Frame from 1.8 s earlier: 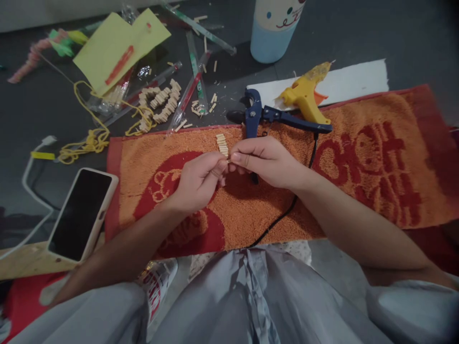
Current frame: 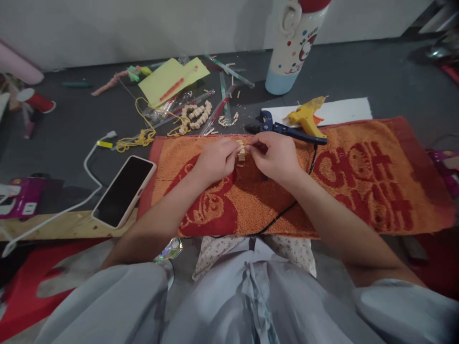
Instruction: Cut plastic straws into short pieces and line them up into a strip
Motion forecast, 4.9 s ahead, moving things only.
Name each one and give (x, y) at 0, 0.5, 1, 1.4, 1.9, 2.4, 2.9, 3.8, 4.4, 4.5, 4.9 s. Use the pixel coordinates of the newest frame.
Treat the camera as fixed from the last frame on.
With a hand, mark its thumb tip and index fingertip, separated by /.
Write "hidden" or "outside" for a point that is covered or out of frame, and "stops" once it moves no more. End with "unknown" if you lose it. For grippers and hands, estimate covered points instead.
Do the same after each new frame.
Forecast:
short beige straw piece: (243, 146) (245, 146) (245, 145) (246, 145) (250, 141) (244, 146) (242, 148) (245, 152) (244, 153) (242, 156) (243, 160)
left hand: (240, 150)/(238, 158) (239, 149)/(239, 157) (241, 148)/(239, 159) (247, 147)/(246, 156) (234, 137)/(234, 143) (238, 149)/(243, 140) (238, 149)/(239, 149) (223, 139)/(225, 141) (218, 142)/(221, 141) (218, 143)/(223, 140) (233, 158)/(233, 159)
right hand: (250, 148)/(245, 149) (250, 146)/(247, 147) (249, 144)/(248, 146) (248, 147)/(250, 148) (251, 142)/(253, 143) (243, 147)/(245, 148) (242, 149)/(243, 153) (242, 151)/(245, 156) (245, 152)/(244, 156) (245, 157)/(243, 160) (253, 158)/(249, 163)

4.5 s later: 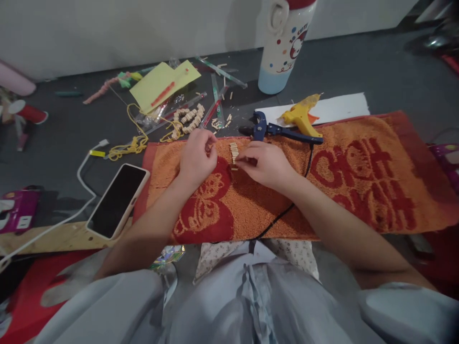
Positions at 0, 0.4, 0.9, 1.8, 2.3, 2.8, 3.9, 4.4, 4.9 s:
left hand: (211, 148)/(215, 145) (226, 163)/(227, 163) (230, 172)/(226, 172) (232, 172)/(229, 172) (231, 169)/(228, 168) (235, 169)/(230, 168) (233, 170)/(228, 169) stops
right hand: (238, 161)/(237, 164) (247, 161)/(244, 167) stops

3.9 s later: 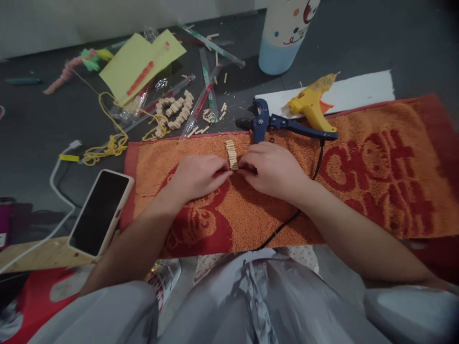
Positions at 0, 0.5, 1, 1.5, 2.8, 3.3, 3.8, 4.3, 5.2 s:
longer beige straw piece: (193, 131) (193, 131) (193, 131) (193, 131) (197, 128) (216, 159) (232, 165) (230, 159) (230, 161)
left hand: (230, 174)/(224, 171) (230, 174)/(224, 172) (230, 173)/(221, 175) (187, 138)/(187, 143) (190, 133)/(190, 133) (214, 163)/(205, 168) (227, 168)/(214, 169) (223, 163)/(213, 161) (225, 169)/(215, 161)
right hand: (242, 169)/(243, 171) (242, 169)/(242, 171) (244, 169)/(245, 171) (244, 169)/(246, 173) (243, 169)/(244, 173) (246, 159)/(249, 162) (237, 166)/(232, 166) (242, 159)/(238, 161) (242, 159)/(240, 163)

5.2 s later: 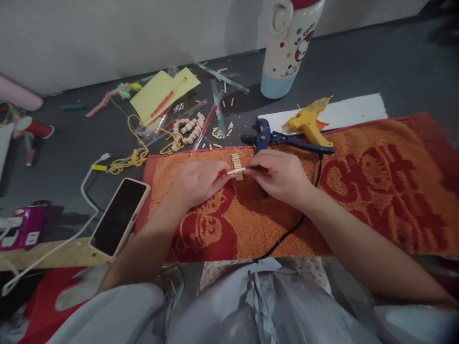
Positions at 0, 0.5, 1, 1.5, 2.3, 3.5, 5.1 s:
longer beige straw piece: (236, 171) (237, 170) (238, 169) (238, 165) (239, 168) (242, 169) (232, 153)
left hand: (231, 178)/(223, 171) (227, 177)/(225, 170) (229, 178)/(227, 173) (232, 173)/(230, 174) (231, 173)/(229, 171) (233, 175)/(233, 170) (227, 159)/(232, 167)
right hand: (247, 169)/(244, 173) (246, 170)/(244, 174) (249, 168)/(246, 173) (249, 167)/(246, 172) (248, 165)/(245, 168) (250, 168)/(250, 172) (253, 148)/(250, 149)

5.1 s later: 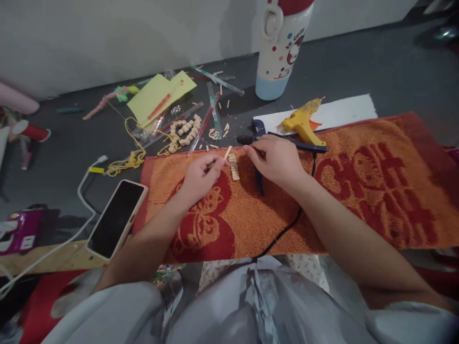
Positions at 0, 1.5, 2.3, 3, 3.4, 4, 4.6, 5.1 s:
blue ratchet cutter: (266, 137) (266, 137) (265, 147) (256, 157) (238, 162) (227, 162) (224, 162) (223, 162)
longer beige straw piece: (227, 154) (230, 159) (227, 159) (199, 148) (193, 141) (201, 145) stops
left hand: (223, 159)/(228, 167) (226, 167)/(229, 171) (225, 166)/(227, 171) (202, 148)/(200, 160) (193, 142)/(196, 156) (200, 142)/(202, 159) (197, 143)/(200, 159) (196, 145)/(200, 157)
right hand: (248, 149)/(246, 150) (247, 176)/(280, 133) (255, 183)/(279, 141) (263, 167)/(252, 162) (252, 175)/(234, 155) (245, 184)/(230, 160) stops

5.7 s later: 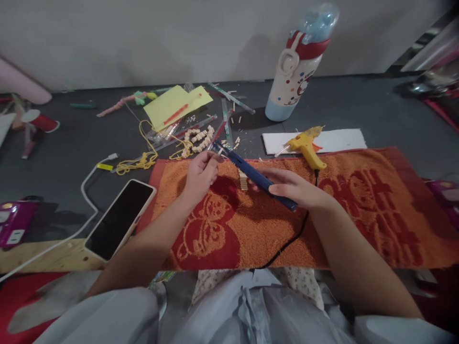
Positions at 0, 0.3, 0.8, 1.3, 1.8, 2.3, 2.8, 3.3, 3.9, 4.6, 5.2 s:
blue ratchet cutter: (250, 172) (263, 156) (269, 150) (267, 151) (269, 153) (266, 161) (252, 175) (246, 173) (244, 171) stops
longer beige straw piece: (219, 154) (233, 164) (243, 192) (243, 191) (243, 191) (237, 169) (214, 148) (214, 156) stops
left hand: (220, 154)/(219, 162) (232, 171)/(229, 176) (239, 197)/(232, 197) (239, 195)/(235, 193) (238, 194)/(236, 193) (231, 174)/(229, 174) (218, 150)/(212, 159) (227, 156)/(216, 163) (224, 157)/(217, 160) (224, 152)/(212, 164) (220, 154)/(213, 165)
right hand: (264, 190)/(246, 173) (274, 172)/(257, 161) (280, 166)/(260, 157) (280, 166)/(262, 162) (279, 166)/(262, 165) (275, 177)/(260, 161) (262, 197)/(252, 165) (260, 198)/(249, 165) (261, 194)/(248, 161) (261, 192)/(249, 163) (262, 192)/(249, 170)

